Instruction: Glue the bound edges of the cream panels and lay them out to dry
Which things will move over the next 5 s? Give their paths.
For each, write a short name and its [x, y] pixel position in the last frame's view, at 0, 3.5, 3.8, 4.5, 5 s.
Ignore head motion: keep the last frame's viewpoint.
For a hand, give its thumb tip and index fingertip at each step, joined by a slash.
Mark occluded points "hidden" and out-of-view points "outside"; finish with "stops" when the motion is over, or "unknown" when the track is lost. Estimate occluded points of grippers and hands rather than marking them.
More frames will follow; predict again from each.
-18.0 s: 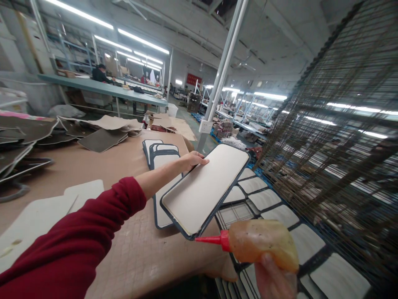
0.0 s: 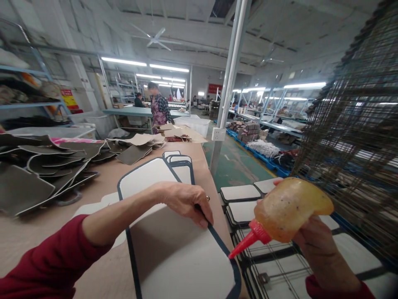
amber glue bottle with red nozzle: [287, 209] [276, 214] [277, 210] [277, 199] [264, 204]
cream panel with navy binding: [171, 241] [163, 212] [168, 212] [168, 216] [167, 220]
left hand: [212, 236]/[208, 238] [183, 173]/[182, 178] [184, 173]/[181, 179] [180, 175]/[176, 182] [179, 176]/[174, 183]
right hand: [291, 212]/[278, 184] [272, 214]/[291, 204] unknown

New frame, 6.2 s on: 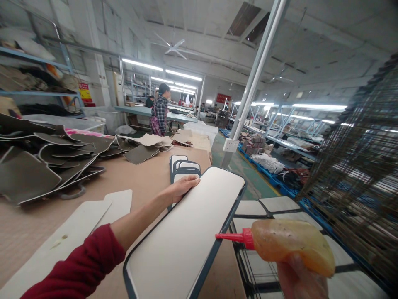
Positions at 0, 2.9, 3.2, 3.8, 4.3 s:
amber glue bottle with red nozzle: [288, 243] [324, 226] [349, 201] [345, 226] [336, 250]
cream panel with navy binding: [187, 233] [204, 202] [213, 209] [215, 215] [218, 216]
left hand: [207, 181]/[196, 184] [205, 164]/[199, 168] [220, 171]/[210, 174] [229, 168]/[218, 172] [231, 169]/[220, 172]
right hand: [293, 249]/[294, 242] [326, 225]/[324, 215] [350, 202]/[367, 197] [350, 228]/[354, 220] [339, 256]/[332, 226]

